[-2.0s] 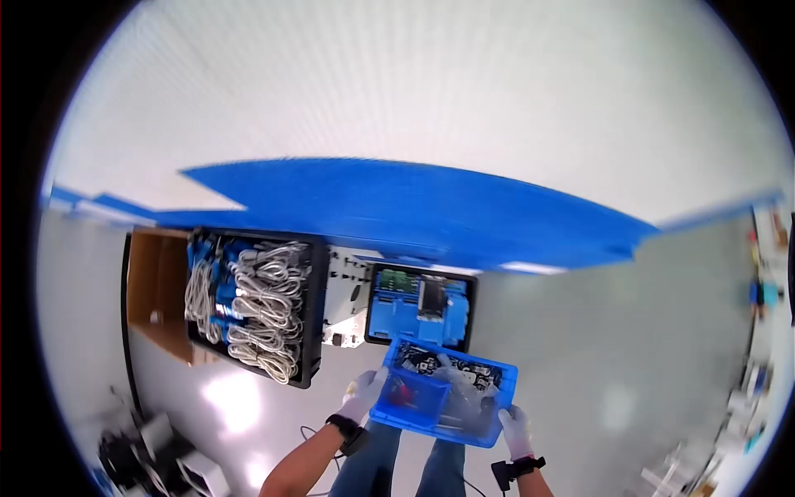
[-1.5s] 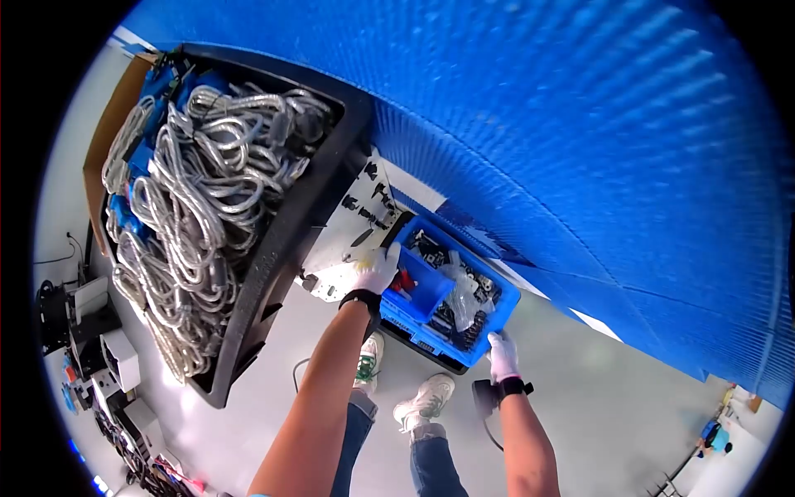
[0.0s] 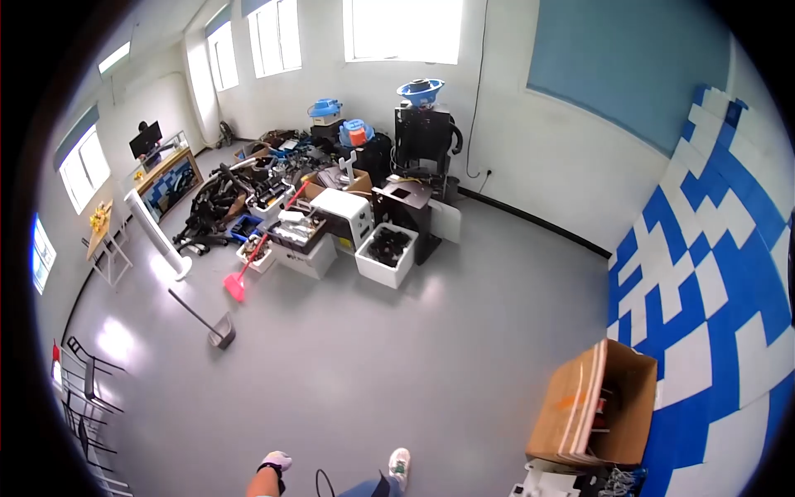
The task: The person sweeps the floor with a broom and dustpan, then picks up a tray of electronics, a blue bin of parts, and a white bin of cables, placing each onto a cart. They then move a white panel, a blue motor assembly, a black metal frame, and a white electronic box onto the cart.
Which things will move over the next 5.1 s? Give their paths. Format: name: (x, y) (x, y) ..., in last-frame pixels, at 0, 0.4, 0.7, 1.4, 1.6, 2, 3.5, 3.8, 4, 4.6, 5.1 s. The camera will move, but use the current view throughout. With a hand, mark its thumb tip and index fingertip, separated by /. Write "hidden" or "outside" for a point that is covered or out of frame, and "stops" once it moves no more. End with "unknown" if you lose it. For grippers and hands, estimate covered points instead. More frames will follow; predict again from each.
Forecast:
white foam bin of black cables: (386, 253) (386, 253) (386, 253) (386, 253) (386, 253) (386, 253) (389, 248) (400, 274) (414, 309) (408, 455) outside

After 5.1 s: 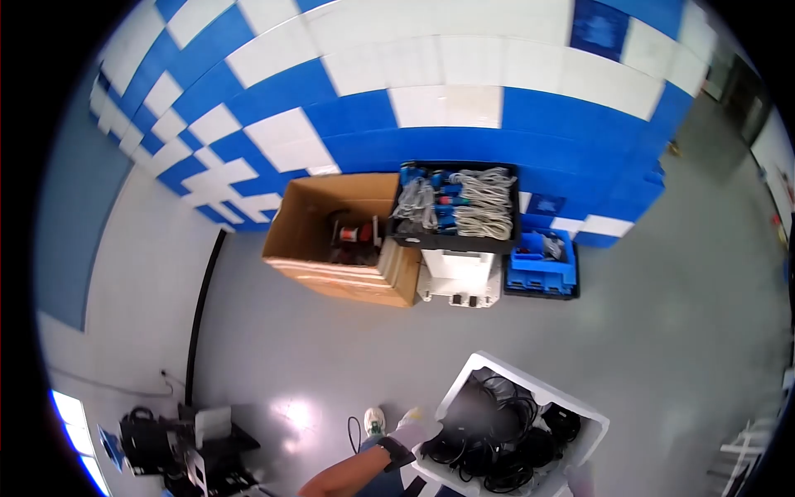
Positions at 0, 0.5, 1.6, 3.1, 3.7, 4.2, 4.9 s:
white foam bin of black cables: (507, 432) (362, 390) (312, 342) (217, 261) (282, 254) (294, 247) (298, 246)
left hand: (437, 425)/(433, 417) (298, 391)/(298, 385) (268, 363)/(266, 362) (192, 279)/(192, 279) (257, 258)/(256, 260) (270, 249)/(270, 251) (212, 328)/(214, 330)
right hand: (564, 466)/(567, 461) (441, 415)/(451, 418) (370, 340)/(381, 345) (241, 255)/(247, 258) (307, 252)/(310, 255) (317, 246)/(320, 247) (239, 265)/(243, 267)

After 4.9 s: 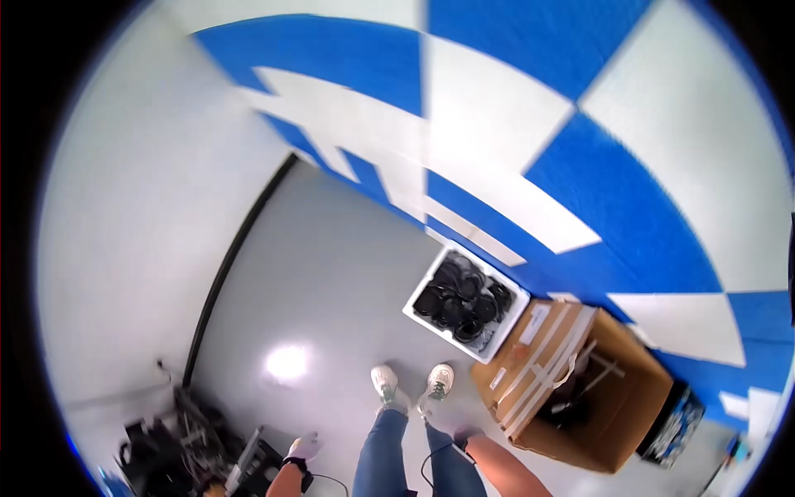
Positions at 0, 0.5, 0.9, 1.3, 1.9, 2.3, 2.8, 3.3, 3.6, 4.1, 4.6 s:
left hand: (321, 442)/(316, 431) outside outside outside outside outside outside outside outside (227, 482)/(231, 485) (231, 480)/(233, 485)
right hand: (430, 409)/(431, 406) (495, 444)/(497, 433) outside outside outside outside outside (245, 473)/(250, 468) (241, 461)/(249, 456) (247, 458)/(255, 453) (240, 458)/(246, 458)

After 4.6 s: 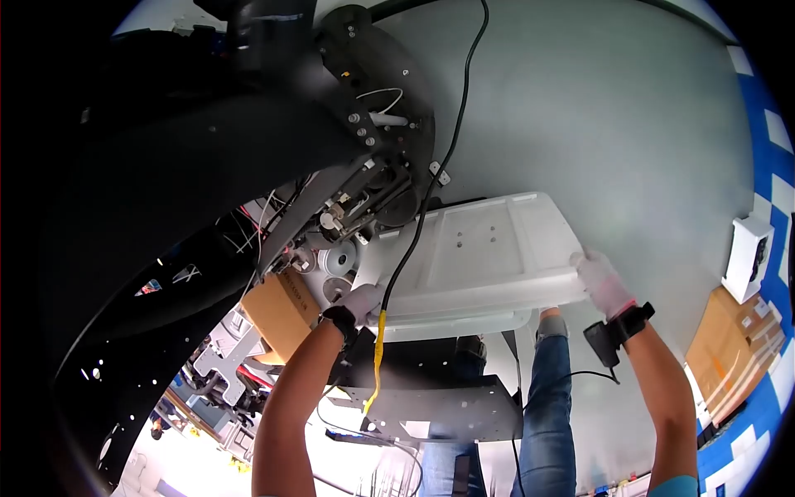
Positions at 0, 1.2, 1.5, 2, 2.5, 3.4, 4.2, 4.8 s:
stack of white plastic panels: (472, 263) (432, 277) (432, 278) (447, 283) (508, 269) (521, 267) (513, 266) (564, 318)
left hand: (389, 289)/(383, 303) (343, 310)/(347, 320) (348, 305)/(353, 320) (354, 301)/(352, 316) (427, 274)/(408, 294) (446, 282)/(435, 295) (448, 269)/(431, 291) (529, 346)/(485, 358)
right hand: (576, 259)/(571, 259) (519, 282)/(520, 295) (514, 288)/(515, 295) (542, 293)/(543, 305) (613, 290)/(607, 302) (610, 289)/(605, 300) (616, 286)/(610, 300) (653, 421)/(635, 428)

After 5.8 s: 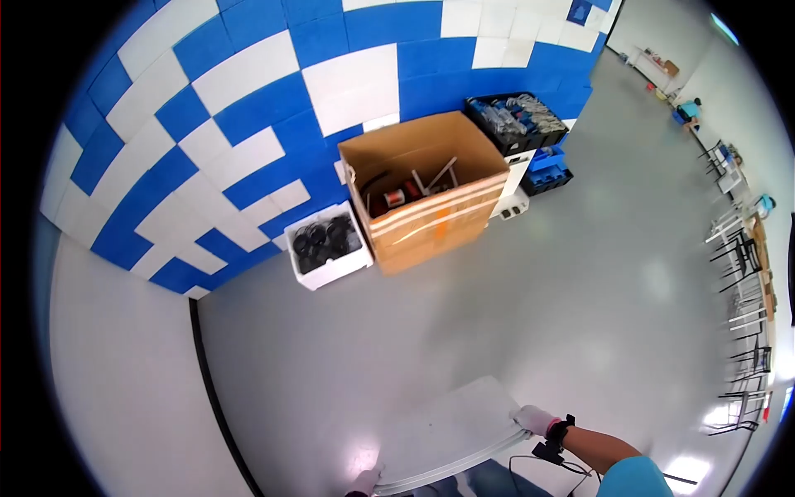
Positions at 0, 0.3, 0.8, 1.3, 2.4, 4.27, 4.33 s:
stack of white plastic panels: (445, 435) (454, 384) (528, 307) (574, 220) (533, 194) hidden hidden
left hand: (383, 466)/(377, 477) (376, 410)/(369, 417) (455, 317)/(448, 327) (535, 222)/(532, 235) (488, 215)/(483, 207) (491, 173)/(491, 174) (492, 174)/(492, 174)
right hand: (511, 416)/(515, 426) (525, 375)/(528, 384) (580, 314)/(577, 322) (614, 225)/(615, 236) (553, 170)/(553, 176) (553, 146)/(552, 155) (553, 144)/(553, 151)

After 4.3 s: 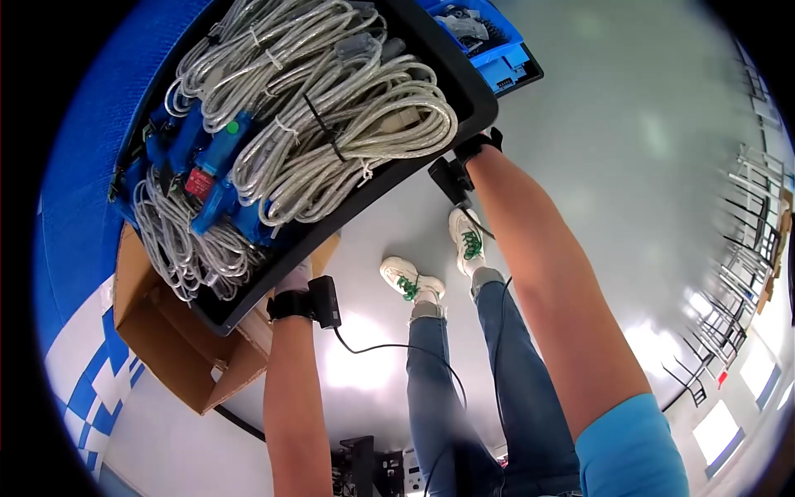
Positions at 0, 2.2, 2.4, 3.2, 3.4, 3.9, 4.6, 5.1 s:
left hand: (280, 234)/(283, 227) outside outside/(505, 496) outside outside outside stops
right hand: (456, 68)/(460, 84) outside (375, 484)/(373, 477) outside outside outside outside outside

